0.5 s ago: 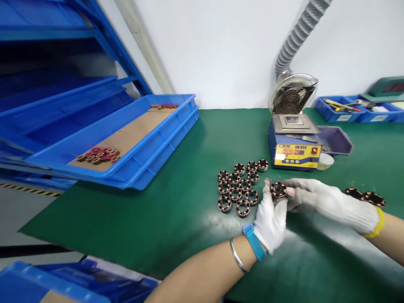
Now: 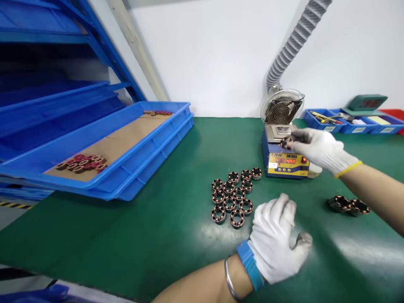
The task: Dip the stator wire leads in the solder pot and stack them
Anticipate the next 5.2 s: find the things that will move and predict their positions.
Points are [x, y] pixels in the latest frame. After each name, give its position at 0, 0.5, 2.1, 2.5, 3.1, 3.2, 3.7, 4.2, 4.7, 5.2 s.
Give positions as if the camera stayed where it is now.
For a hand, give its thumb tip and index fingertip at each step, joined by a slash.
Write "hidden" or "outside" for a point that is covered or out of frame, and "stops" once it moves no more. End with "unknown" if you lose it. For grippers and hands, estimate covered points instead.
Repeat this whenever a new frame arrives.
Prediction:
copper-wound ring stator: [287, 143] [283, 124] [378, 211] stops
copper-wound ring stator: [246, 207] [246, 207] [287, 229] [287, 226] [289, 224] [292, 222] [303, 216] [299, 216] [300, 219] [301, 224]
left hand: [304, 236]/[290, 202] [293, 241]/[281, 206] [296, 250]/[282, 210] [292, 235]/[283, 217] [294, 229]/[288, 203] [293, 229]/[290, 210] [275, 204]/[272, 216] [308, 242]/[306, 231] [302, 231]/[301, 239] [290, 224]/[282, 242]
right hand: [288, 139]/[291, 132] [282, 127]/[286, 119] [376, 207]/[371, 201] [305, 239]/[294, 218] [294, 229]/[289, 207] [299, 229]/[297, 207] [303, 220]/[300, 204] [306, 217]/[294, 202] [302, 224]/[295, 204] [302, 231]/[298, 207]

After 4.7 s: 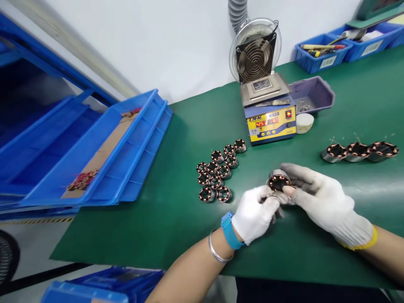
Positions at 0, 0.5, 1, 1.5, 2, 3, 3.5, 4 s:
copper-wound ring stator: [279, 182] [286, 186] [287, 182] [289, 134] [259, 61] [245, 117] [233, 167] [278, 68]
left hand: [282, 194]/[282, 201] [264, 190]/[259, 209] [262, 194]/[260, 210] [267, 197]/[263, 216] [291, 219]/[271, 222] [262, 179]/[253, 164] [240, 170]/[242, 163] [244, 175]/[232, 161]
right hand: [281, 187]/[279, 167] [282, 194]/[279, 170] [287, 187]/[285, 165] [291, 137]/[294, 118] [261, 74]/[260, 59] unknown

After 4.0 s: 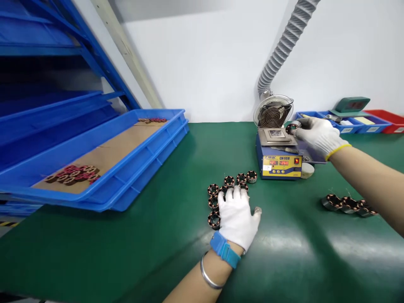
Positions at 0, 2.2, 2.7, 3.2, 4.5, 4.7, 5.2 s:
copper-wound ring stator: [293, 129] hidden [385, 216] stops
copper-wound ring stator: [243, 187] [279, 233] [279, 228] [286, 222] [295, 216] [292, 219] [293, 220]
left hand: [257, 206]/[246, 190] [292, 250]/[277, 223] [289, 240]/[280, 219] [292, 232]/[283, 210] [297, 219]/[292, 227] [295, 225]/[292, 239] [288, 230]/[285, 246]

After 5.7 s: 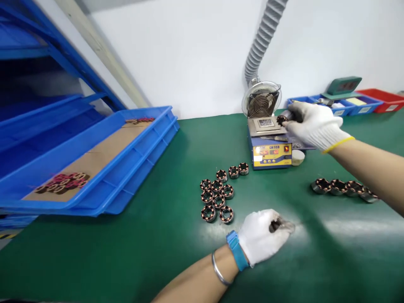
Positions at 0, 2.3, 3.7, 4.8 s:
copper-wound ring stator: [227, 191] hidden hidden [273, 221]
left hand: [291, 227]/[284, 230] [250, 199]/[241, 185] [271, 222]/[262, 208] [287, 234]/[273, 214]

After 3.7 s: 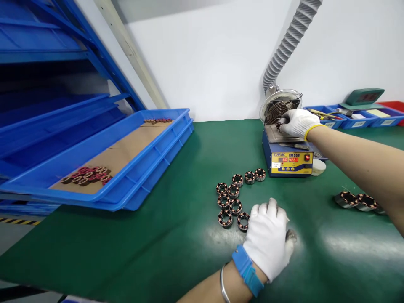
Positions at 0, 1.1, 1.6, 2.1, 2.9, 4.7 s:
copper-wound ring stator: [282, 123] hidden hidden hidden hidden outside
copper-wound ring stator: hidden [294, 234] [286, 218] [297, 225] [305, 224] [306, 136]
left hand: [295, 235]/[284, 218] [313, 250]/[294, 226] [301, 232]/[284, 206] [308, 236]/[292, 208] [297, 230]/[299, 237] [327, 266]/[306, 266]

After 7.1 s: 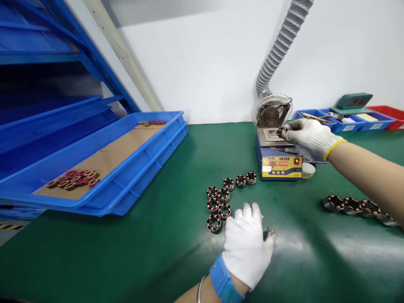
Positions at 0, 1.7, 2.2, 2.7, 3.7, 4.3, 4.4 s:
copper-wound ring stator: hidden [265, 228] [279, 239] [274, 226] [279, 226] [282, 224] [283, 224]
left hand: [269, 228]/[256, 206] [265, 233]/[264, 212] [285, 252]/[276, 220] [286, 236]/[272, 222] [286, 233]/[274, 215] [277, 235]/[276, 225] [280, 237]/[279, 236]

